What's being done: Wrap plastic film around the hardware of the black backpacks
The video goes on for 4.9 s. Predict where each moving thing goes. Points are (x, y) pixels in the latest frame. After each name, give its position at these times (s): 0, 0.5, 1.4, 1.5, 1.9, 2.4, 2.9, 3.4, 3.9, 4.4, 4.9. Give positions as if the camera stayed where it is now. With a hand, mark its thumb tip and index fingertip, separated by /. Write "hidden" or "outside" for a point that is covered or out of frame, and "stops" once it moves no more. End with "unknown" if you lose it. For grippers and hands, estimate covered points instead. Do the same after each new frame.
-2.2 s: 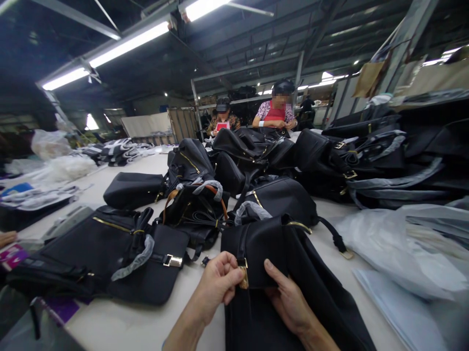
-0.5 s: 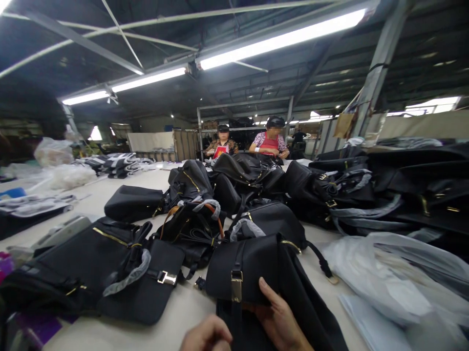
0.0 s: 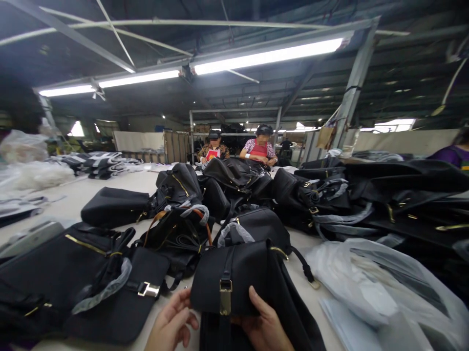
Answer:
black backpack with gold buckle: (256, 302) (259, 317) (268, 291) (262, 294) (262, 301) (258, 308) (257, 309) (252, 299) (248, 297) (251, 300) (250, 304)
left hand: (193, 304)/(194, 290) (187, 298)/(193, 295) (273, 251)/(278, 259) (269, 255)/(274, 265) (271, 267)/(272, 276) (276, 280)/(270, 289) (269, 274)/(268, 282) (247, 270)/(256, 276) (232, 275)/(233, 265) (239, 264)/(229, 286) (237, 272)/(238, 285)
right hand: (249, 282)/(231, 283) (256, 278)/(241, 284) (278, 310)/(255, 298) unknown

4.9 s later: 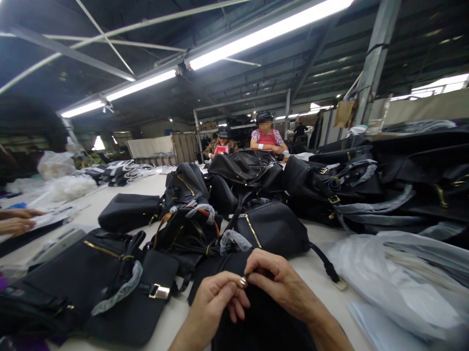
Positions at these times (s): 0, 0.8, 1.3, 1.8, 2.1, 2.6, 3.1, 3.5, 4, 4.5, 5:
black backpack with gold buckle: (256, 314) (259, 316) (262, 319) (264, 323) (265, 326) (265, 325) (265, 327) (266, 333) (266, 330) (263, 321) (264, 320)
left hand: (239, 278)/(244, 290) (244, 280)/(244, 302) (246, 286)/(247, 301) (247, 289)/(248, 302) (247, 291)/(249, 302) (248, 276)/(236, 302) (246, 284)/(241, 305) (243, 282)/(242, 297) (248, 281)/(240, 303) (235, 280)/(235, 286) (235, 279)/(241, 289)
right hand: (250, 276)/(249, 283) (247, 282)/(248, 294) (251, 285)/(252, 292) (251, 283)/(253, 291) (252, 285)/(254, 290) (250, 284)/(252, 290) (251, 285)/(253, 293) (249, 273)/(256, 287) (248, 277)/(256, 290) (249, 270)/(257, 285) (249, 273)/(256, 285)

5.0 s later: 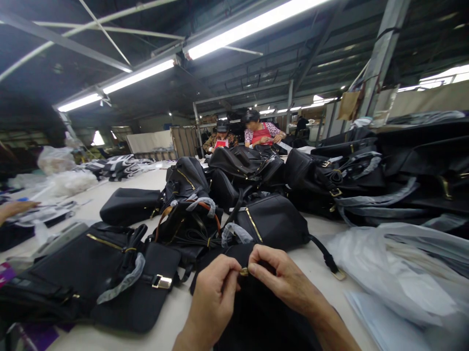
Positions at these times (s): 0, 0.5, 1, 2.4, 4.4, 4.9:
black backpack with gold buckle: (264, 308) (264, 307) (268, 306) (263, 310) (251, 304) (254, 295)
left hand: (235, 270)/(242, 280) (234, 277)/(245, 283) (241, 280)/(251, 287) (244, 278)/(247, 291) unknown
right hand: (250, 265)/(256, 276) (249, 260)/(256, 272) (250, 253)/(257, 266) (252, 275)/(249, 282) (251, 277)/(227, 262) (254, 246)/(260, 260)

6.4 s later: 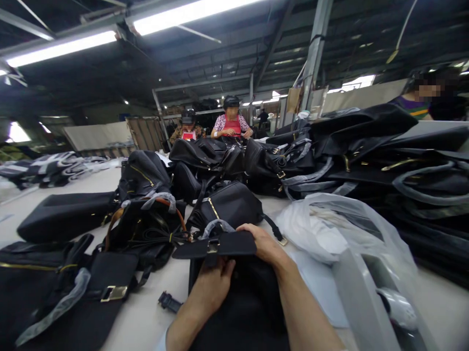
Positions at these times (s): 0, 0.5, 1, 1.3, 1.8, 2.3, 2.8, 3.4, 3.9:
black backpack with gold buckle: (240, 297) (242, 307) (237, 308) (236, 301) (235, 297) stops
right hand: (243, 241)/(234, 234) (246, 241)/(239, 239) (227, 238)/(228, 231) (234, 222)/(234, 226) (235, 220)/(237, 226) stops

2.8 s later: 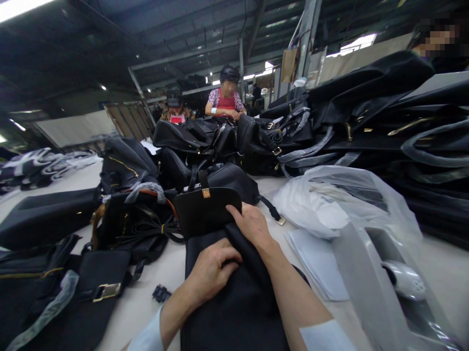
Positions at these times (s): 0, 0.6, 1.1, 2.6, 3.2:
left hand: (232, 263)/(238, 266) (225, 256)/(231, 263) (224, 256)/(232, 263) (244, 266)/(231, 259) (233, 265)/(224, 255)

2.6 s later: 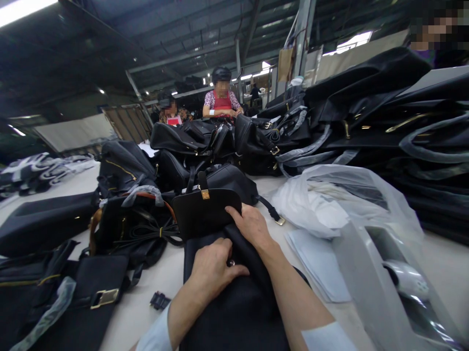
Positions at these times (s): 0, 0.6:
left hand: (244, 269)/(231, 262) (232, 268)/(223, 258)

